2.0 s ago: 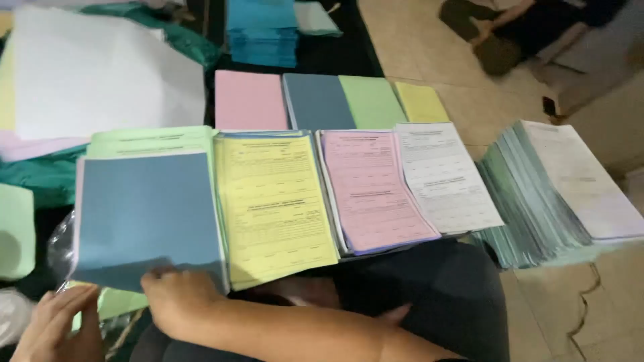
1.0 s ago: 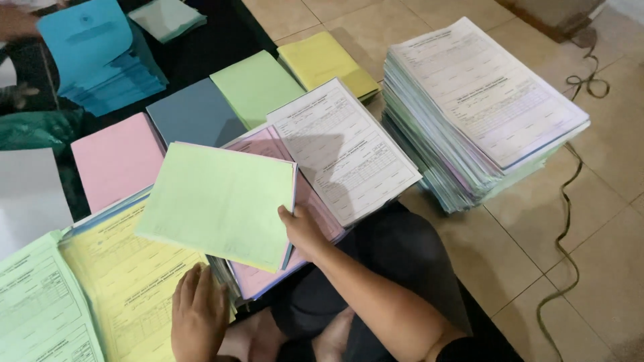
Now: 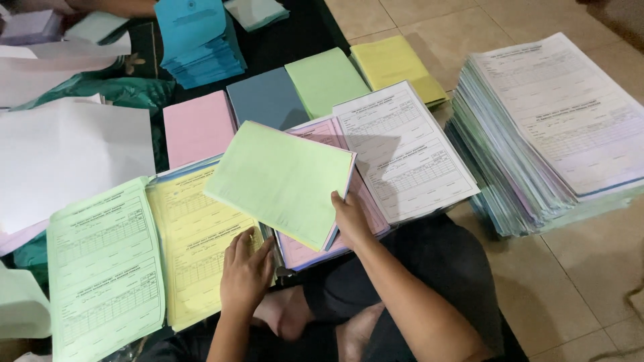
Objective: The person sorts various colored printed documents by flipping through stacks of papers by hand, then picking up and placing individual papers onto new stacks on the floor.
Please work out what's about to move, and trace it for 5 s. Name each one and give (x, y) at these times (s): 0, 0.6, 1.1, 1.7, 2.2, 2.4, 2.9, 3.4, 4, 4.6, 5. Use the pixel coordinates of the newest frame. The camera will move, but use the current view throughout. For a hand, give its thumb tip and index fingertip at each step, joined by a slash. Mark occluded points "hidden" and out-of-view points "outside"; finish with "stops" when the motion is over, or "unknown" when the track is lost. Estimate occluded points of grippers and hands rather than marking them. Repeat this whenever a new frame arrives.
bundle of colored papers with blue cover sheet: (282, 183) (283, 184) (282, 186) (425, 102) (412, 145) (411, 146) (408, 147) (407, 150) (399, 146) (300, 190) (303, 190)
left hand: (271, 254)/(270, 236) (271, 255)/(269, 237) (270, 258)/(270, 241) (420, 224)/(403, 214) (414, 224)/(415, 227) (416, 228)/(421, 227) (407, 227)/(406, 223) (408, 211)/(408, 216) (356, 216)/(354, 208) (305, 268)/(304, 273) (305, 256)/(307, 263)
right hand: (335, 196)/(331, 200) (335, 195)/(333, 199) (332, 201)/(332, 200) (464, 149)/(449, 120) (442, 186)/(424, 174) (443, 192)/(423, 179) (445, 194)/(423, 191) (446, 202)/(427, 190) (444, 193)/(438, 186) (347, 216)/(325, 216) (348, 233)/(326, 227)

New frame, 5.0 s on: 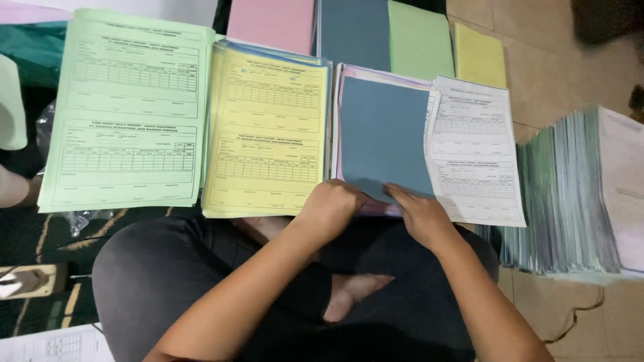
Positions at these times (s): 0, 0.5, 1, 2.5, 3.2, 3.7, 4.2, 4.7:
bundle of colored papers with blue cover sheet: (385, 138) (382, 138) (289, 92) (150, 101) outside (513, 165) (513, 164) (440, 130)
left hand: (357, 201)/(356, 208) (351, 194)/(347, 199) (240, 223)/(235, 202) (90, 179)/(99, 178) (456, 228)/(466, 218) (464, 240)/(459, 229) (477, 216)/(480, 209) (380, 217)/(375, 206)
right hand: (404, 203)/(384, 185) (401, 200)/(402, 200) (324, 165)/(302, 146) (141, 190)/(156, 161) outside (510, 232)/(496, 217) (509, 224)/(496, 219) (439, 189)/(418, 173)

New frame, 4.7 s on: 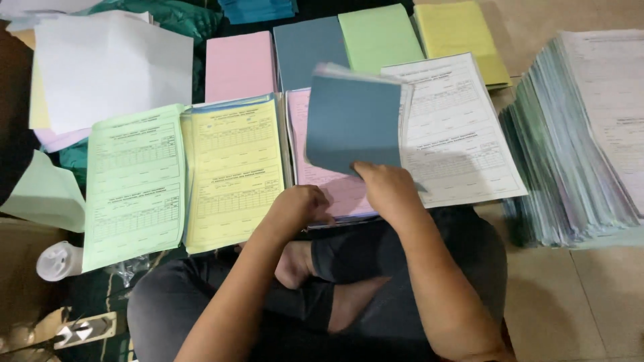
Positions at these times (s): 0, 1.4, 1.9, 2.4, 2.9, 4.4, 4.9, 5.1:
bundle of colored papers with blue cover sheet: (356, 123) (223, 91) (201, 167) (215, 161) (217, 163) (185, 144) (113, 184) (119, 184)
left hand: (331, 218)/(326, 209) (220, 248)/(215, 221) (218, 248)/(212, 229) (200, 241)/(205, 236) (194, 227)/(194, 224) (112, 257)/(98, 248) (110, 273)/(105, 261) (97, 269)/(100, 266)
right hand: (377, 175)/(353, 167) (276, 147)/(264, 127) (234, 216)/(227, 207) (242, 211)/(241, 201) (236, 215)/(244, 203) (220, 177)/(225, 159) (151, 229)/(144, 223) (159, 239)/(152, 226)

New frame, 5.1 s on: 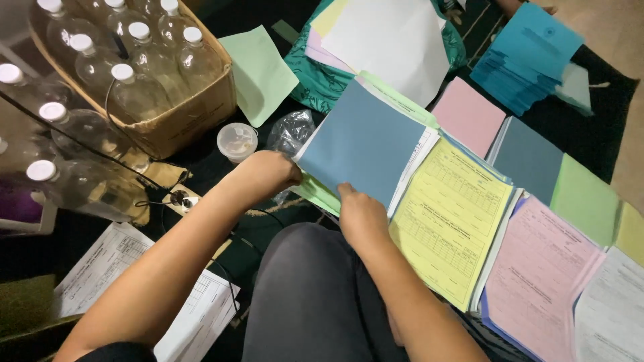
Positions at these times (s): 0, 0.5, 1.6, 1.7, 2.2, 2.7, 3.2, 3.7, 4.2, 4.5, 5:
bundle of colored papers with blue cover sheet: (364, 143) (395, 150) (627, 340) (632, 343) (634, 346) outside (626, 344) (625, 336) (625, 341) outside outside
left hand: (294, 185)/(295, 183) (358, 194)/(375, 169) outside outside outside outside/(564, 340) outside/(555, 338) outside/(569, 339) outside outside outside
right hand: (349, 206)/(346, 189) (389, 183)/(378, 200) outside outside outside outside outside outside outside outside outside

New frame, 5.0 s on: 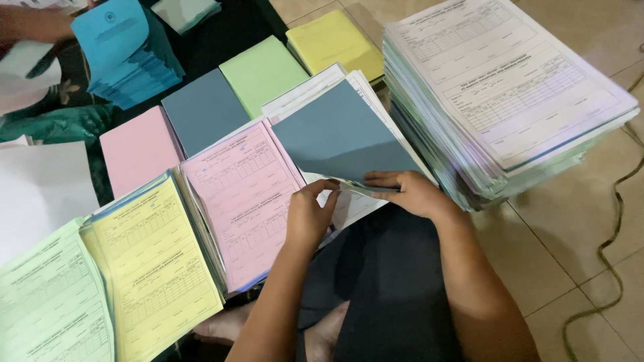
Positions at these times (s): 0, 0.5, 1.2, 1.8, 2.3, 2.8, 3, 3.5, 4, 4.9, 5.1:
bundle of colored papers with blue cover sheet: (344, 138) (343, 135) (345, 140) (345, 138) (345, 136) (347, 140) (345, 141) (344, 149) (329, 115) (228, 206) (228, 207)
left hand: (334, 194)/(338, 191) (337, 207)/(343, 201) (329, 204)/(330, 194) (335, 207)/(334, 200) (336, 195)/(343, 192) (340, 183)/(338, 180) (337, 180)/(340, 176) (258, 279)/(249, 266) (251, 281)/(247, 272) (251, 281)/(252, 276) (250, 284)/(249, 278)
right hand: (369, 193)/(365, 182) (369, 185)/(370, 181) (366, 196)/(374, 185) (374, 186)/(388, 179) (377, 186)/(387, 181) (368, 186)/(387, 181) (372, 196)/(388, 186) (384, 198)/(397, 190) (388, 146)/(405, 142) (275, 245)/(267, 240) (272, 246)/(269, 239)

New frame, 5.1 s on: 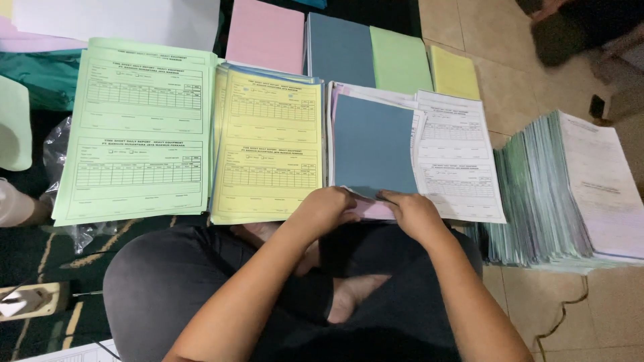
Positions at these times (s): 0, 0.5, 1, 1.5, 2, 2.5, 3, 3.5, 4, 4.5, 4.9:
bundle of colored papers with blue cover sheet: (374, 147) (375, 144) (377, 145) (372, 147) (373, 147) (394, 134) (266, 134) (277, 130) (139, 82) (134, 111) (126, 117)
left hand: (353, 216)/(351, 211) (350, 209)/(350, 209) (358, 198)/(355, 198) (349, 194)/(345, 195) (244, 224)/(243, 192) (231, 216)/(239, 206) (232, 202)/(231, 201) (208, 183)/(206, 174) (118, 215)/(112, 193) (91, 203)/(105, 199) (109, 198)/(103, 193)
right hand: (391, 201)/(381, 194) (391, 199)/(388, 195) (389, 197)/(386, 197) (388, 206)/(389, 200) (392, 205)/(396, 200) (436, 170)/(446, 170) (290, 198)/(272, 182) (294, 184)/(303, 186) (180, 142)/(166, 135) (156, 175)/(157, 172) (147, 189)/(151, 178)

